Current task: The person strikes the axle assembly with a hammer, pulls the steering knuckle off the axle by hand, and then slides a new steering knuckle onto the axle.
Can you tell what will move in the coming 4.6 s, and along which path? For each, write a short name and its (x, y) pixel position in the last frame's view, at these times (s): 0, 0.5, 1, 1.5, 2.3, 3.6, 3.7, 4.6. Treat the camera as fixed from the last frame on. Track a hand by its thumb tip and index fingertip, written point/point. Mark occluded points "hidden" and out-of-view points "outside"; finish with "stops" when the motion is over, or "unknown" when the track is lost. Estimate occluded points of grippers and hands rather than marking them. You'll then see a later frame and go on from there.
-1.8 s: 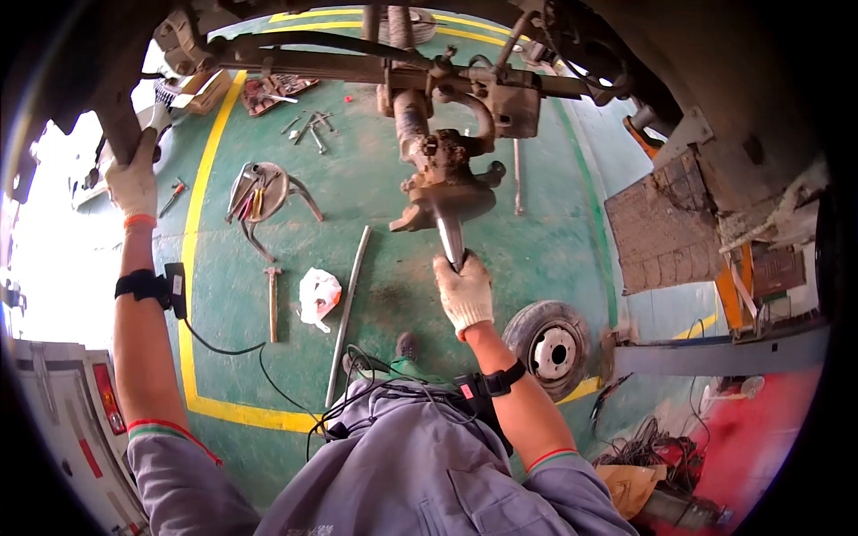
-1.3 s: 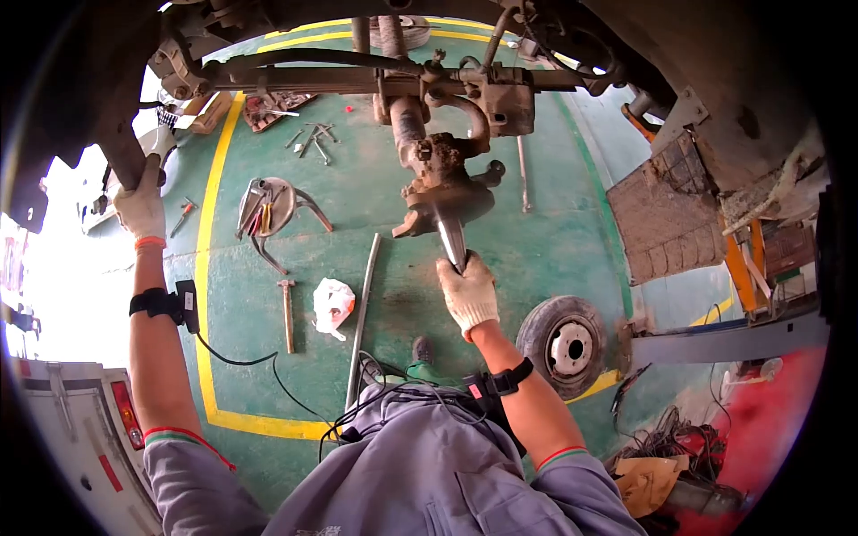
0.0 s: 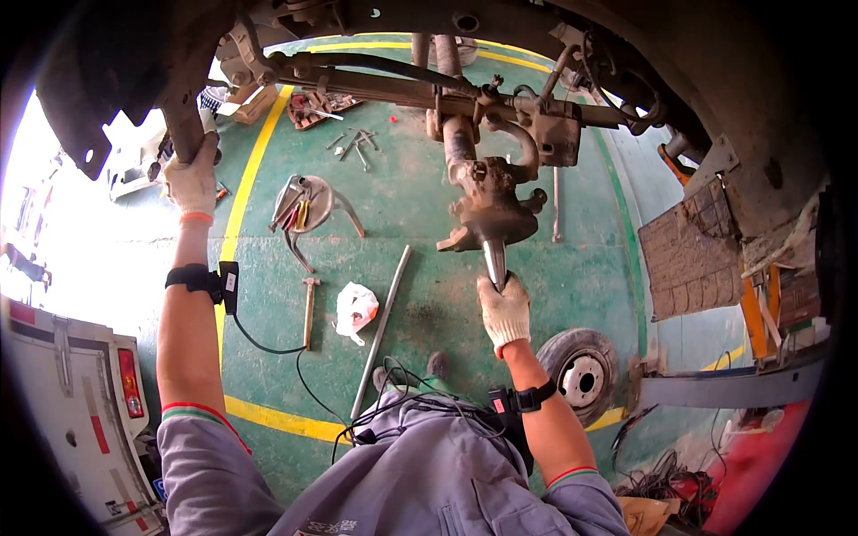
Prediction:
left hand: (213, 133)/(211, 147) (217, 134)/(205, 135) (204, 161)/(182, 142) (320, 490)/(325, 494) (291, 483)/(302, 485) (132, 288)/(134, 292) (132, 287)/(130, 289) (138, 209)/(136, 215)
right hand: (483, 276)/(489, 283) (487, 275)/(493, 282) (481, 276)/(487, 283) (414, 294)/(413, 304) (199, 248)/(203, 252) (202, 141)/(201, 147) (201, 131)/(201, 136) (229, 84)/(242, 84)

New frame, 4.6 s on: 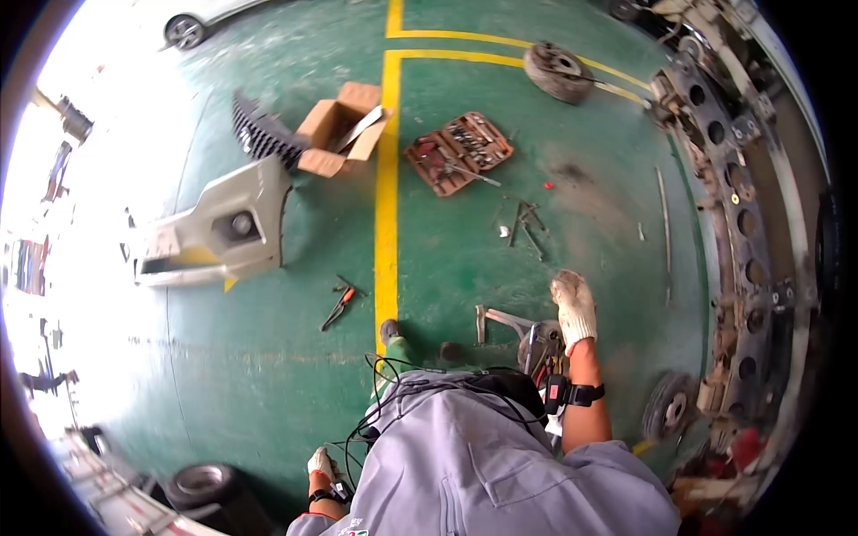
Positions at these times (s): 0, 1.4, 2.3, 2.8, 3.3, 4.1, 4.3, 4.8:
left hand: (321, 438)/(327, 449) (309, 236)/(309, 234) (340, 183)/(339, 188) (344, 178)/(343, 182) (302, 203)/(299, 208) (313, 159)/(312, 165) (332, 133)/(332, 137) (372, 79)/(368, 86)
right hand: (555, 281)/(562, 270) (598, 284)/(611, 281) (585, 341)/(581, 346) (594, 321)/(592, 324) (590, 239)/(589, 245) (567, 91)/(568, 96) (601, 86)/(612, 96) (611, 64)/(612, 69)

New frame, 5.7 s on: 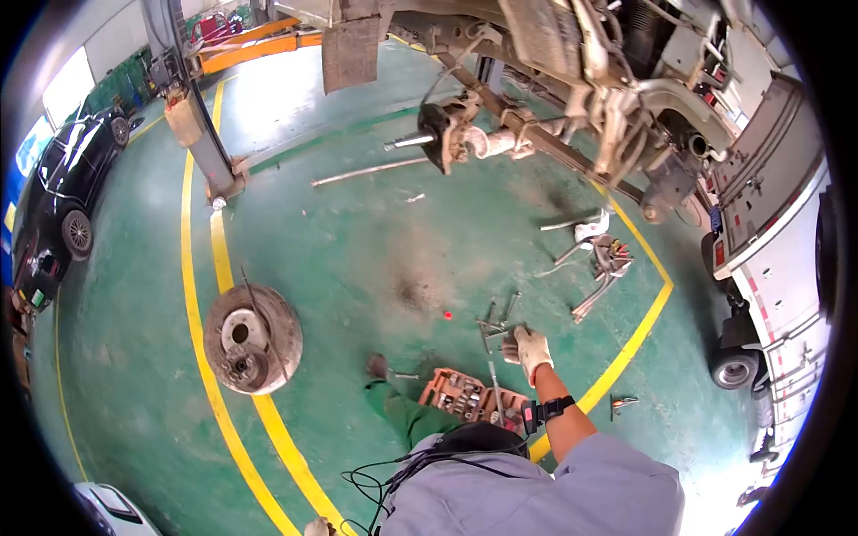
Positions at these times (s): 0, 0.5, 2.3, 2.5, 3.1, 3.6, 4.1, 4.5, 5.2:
rusty steering knuckle with shiny spindle: (437, 137) (437, 137) (457, 172) (460, 179) (451, 152) (462, 160) (465, 173) (465, 174) (456, 158)
left hand: (330, 515)/(332, 518) (255, 420)/(261, 427) (461, 128)/(464, 135) (469, 146)/(464, 148) (457, 124)/(463, 130) (437, 132)/(446, 136) (444, 142)/(444, 148) (445, 143)/(445, 152) (450, 165)/(450, 165)
right hand: (518, 329)/(510, 334) (419, 235)/(414, 242) (411, 383)/(408, 380) (391, 398)/(387, 395) (383, 401)/(382, 398) (389, 395)/(388, 393) (401, 386)/(401, 385) (429, 275)/(421, 282) (431, 152)/(416, 172)

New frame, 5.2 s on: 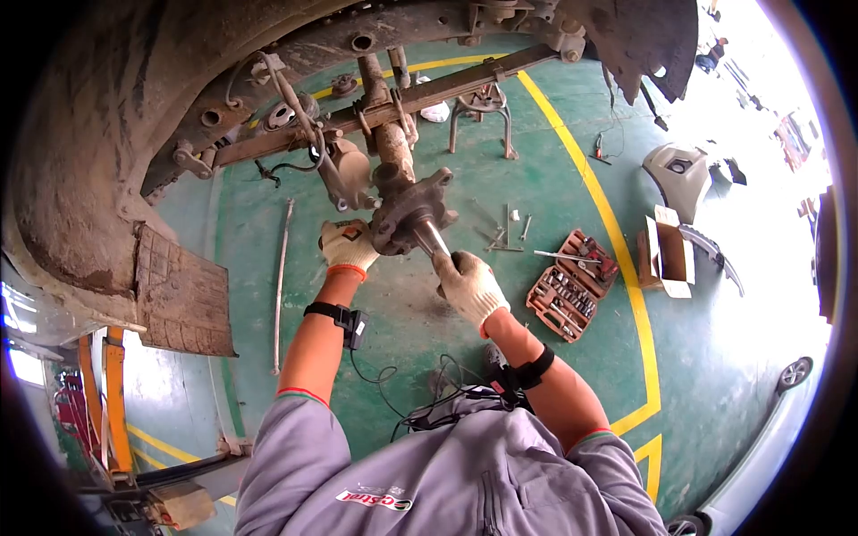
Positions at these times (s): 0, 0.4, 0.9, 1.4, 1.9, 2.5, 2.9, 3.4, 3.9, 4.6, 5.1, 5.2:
left hand: (373, 223)/(367, 223) (357, 215)/(365, 217) (340, 211)/(353, 211) (334, 201)/(364, 188) (338, 199)/(354, 199) (345, 203)/(348, 205) (349, 203)/(349, 214) (339, 202)/(346, 207) (335, 200)/(356, 194) (341, 199)/(349, 205) (361, 235)/(360, 240) (369, 249)/(364, 255)
right hand: (437, 251)/(445, 281) (420, 248)/(442, 254) (419, 252)/(438, 256) (410, 256)/(431, 260) (412, 256)/(431, 262) (412, 256)/(431, 260) (412, 257)/(431, 260) (412, 257)/(431, 261) (412, 257)/(431, 261) (413, 256)/(430, 262) (438, 247)/(449, 250) (444, 242)/(458, 246)

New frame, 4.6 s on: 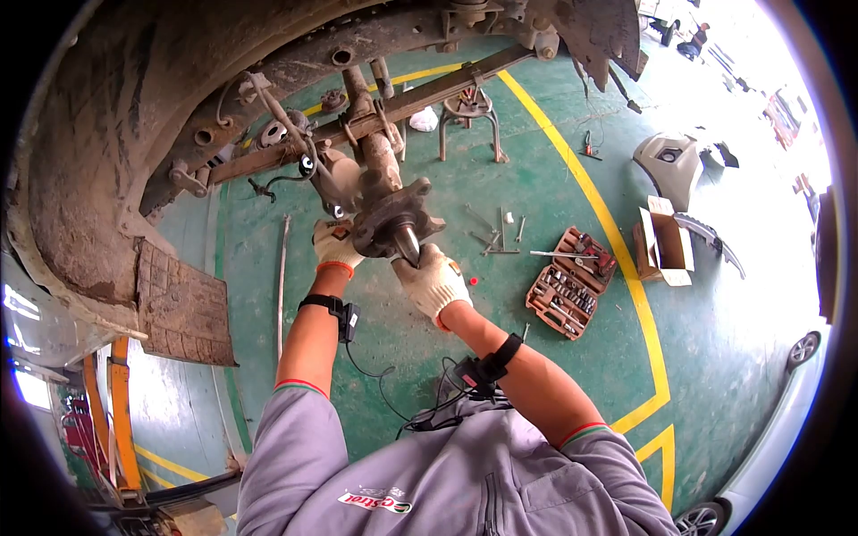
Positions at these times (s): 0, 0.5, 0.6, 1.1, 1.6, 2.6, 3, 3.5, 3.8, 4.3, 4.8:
left hand: (332, 209)/(339, 213) (352, 242)/(351, 247) (360, 255)/(356, 261) (372, 282)/(348, 268) (374, 281)/(355, 278) (373, 279)/(354, 277) stops
right hand: (400, 256)/(418, 262) (424, 247)/(436, 250) (429, 242)/(444, 245) (445, 227)/(463, 212) (445, 215)/(459, 199) unknown

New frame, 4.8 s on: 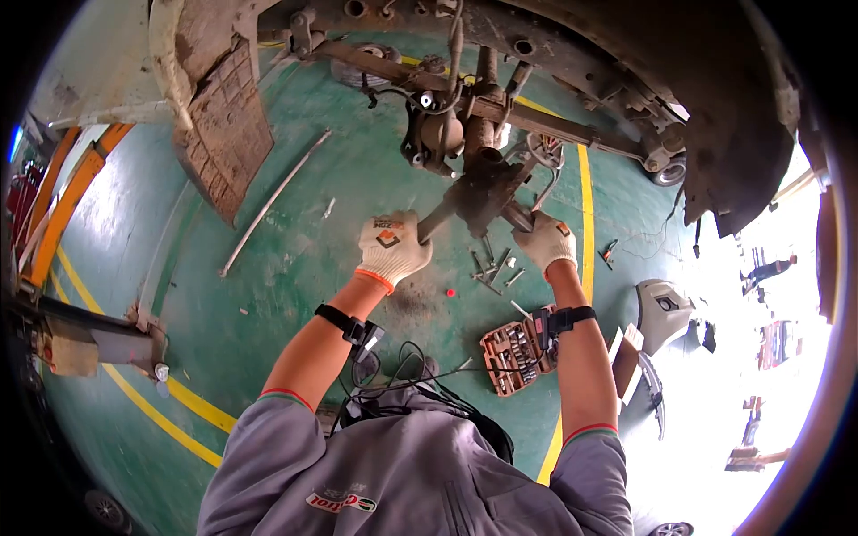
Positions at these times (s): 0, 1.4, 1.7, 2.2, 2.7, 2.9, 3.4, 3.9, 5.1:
rusty steering knuckle with shiny spindle: (488, 193) (489, 198) (489, 198) (489, 199) (491, 200) (492, 200) (502, 207) (485, 203) (481, 200)
left hand: (421, 234)/(409, 225) (413, 218)/(402, 206) (414, 216)/(402, 207) (412, 218)/(400, 208) (414, 218)/(403, 207) (414, 217)/(403, 207) (411, 221)/(398, 211) (412, 218)/(403, 205) (416, 217)/(403, 199)
right hand: (517, 230)/(532, 225) (510, 242)/(525, 240) (509, 242)/(525, 239) (509, 243)/(524, 239) (510, 242)/(527, 240) (510, 242)/(525, 241) (510, 240)/(516, 239) (512, 250)/(524, 238) (508, 254)/(522, 241)

